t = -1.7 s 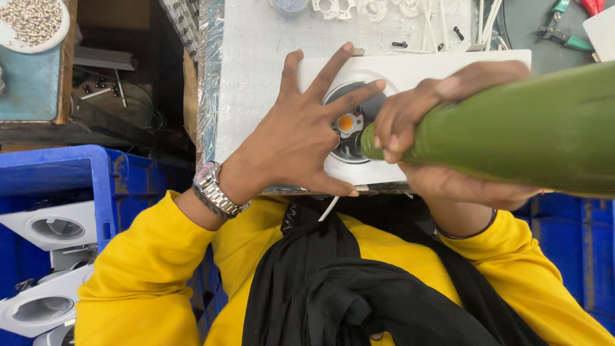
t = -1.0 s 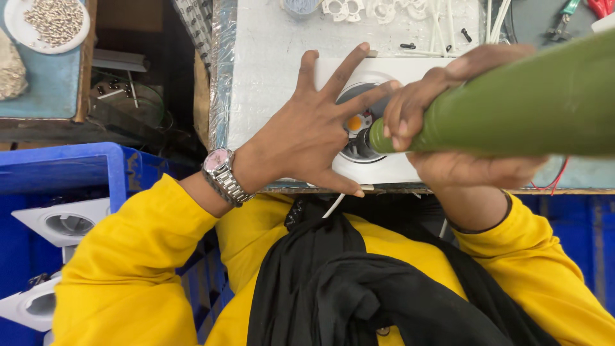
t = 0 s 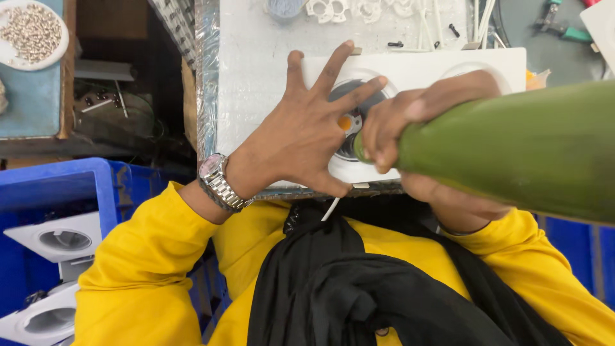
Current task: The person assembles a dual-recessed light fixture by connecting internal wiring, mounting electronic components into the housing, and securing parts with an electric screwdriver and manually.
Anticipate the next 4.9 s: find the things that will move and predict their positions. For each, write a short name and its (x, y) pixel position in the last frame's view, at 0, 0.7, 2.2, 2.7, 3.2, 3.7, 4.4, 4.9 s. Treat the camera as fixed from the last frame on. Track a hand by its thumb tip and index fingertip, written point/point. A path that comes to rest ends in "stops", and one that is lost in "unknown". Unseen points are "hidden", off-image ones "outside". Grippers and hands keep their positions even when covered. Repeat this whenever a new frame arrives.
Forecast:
green electric screwdriver: (500, 146) (559, 44) hidden outside hidden hidden hidden hidden
white dual light fixture with LEDs and wires: (408, 117) (416, 117) outside outside outside outside outside hidden
left hand: (345, 189)/(341, 130) (341, 191)/(314, 151) (371, 133)/(368, 89) (373, 139)/(366, 103) (370, 137)/(365, 102) (368, 138)/(362, 102) (329, 140)/(324, 104) outside
right hand: (516, 194)/(428, 104) (572, 21)/(564, 29) outside outside outside outside (529, 104)/(571, 88) (326, 160)/(327, 137)

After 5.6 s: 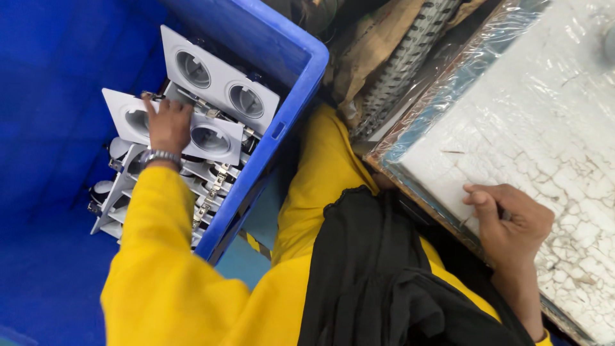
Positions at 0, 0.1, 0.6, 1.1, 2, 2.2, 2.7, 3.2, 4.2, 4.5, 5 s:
empty white dual light housing: (175, 131) (173, 133) (162, 117) outside (582, 195) (573, 197) (607, 208) (589, 211) outside outside outside
left hand: (183, 116)/(189, 107) (184, 116)/(186, 115) (149, 113)/(120, 99) (614, 89)/outside outside outside (551, 168)/outside (566, 177)/(606, 128) outside outside outside
right hand: (477, 184)/(472, 189) (478, 187)/(474, 187) (482, 195)/(476, 191) (610, 252)/(588, 238) outside outside outside outside (552, 237)/(552, 189) (542, 222)/(542, 197) outside

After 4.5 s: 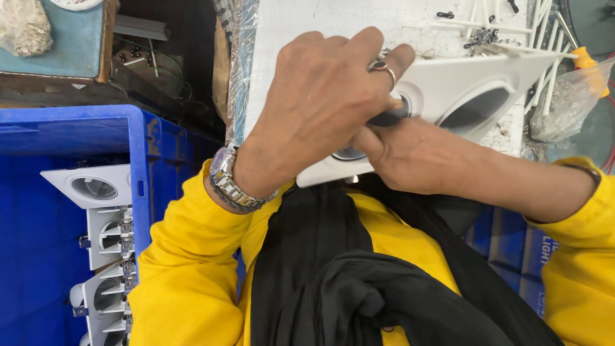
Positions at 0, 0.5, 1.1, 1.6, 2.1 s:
empty white dual light housing: (423, 108) (418, 118) (421, 130) (423, 136) (430, 135)
left hand: (396, 102)/(401, 48) (378, 104)/(371, 47) (357, 129)/(343, 86) (369, 147)/(345, 89) (371, 144)/(348, 86)
right hand: (380, 152)/(364, 134) (486, 141)/(486, 141) (488, 133)/(551, 110) outside (516, 226)/(500, 220)

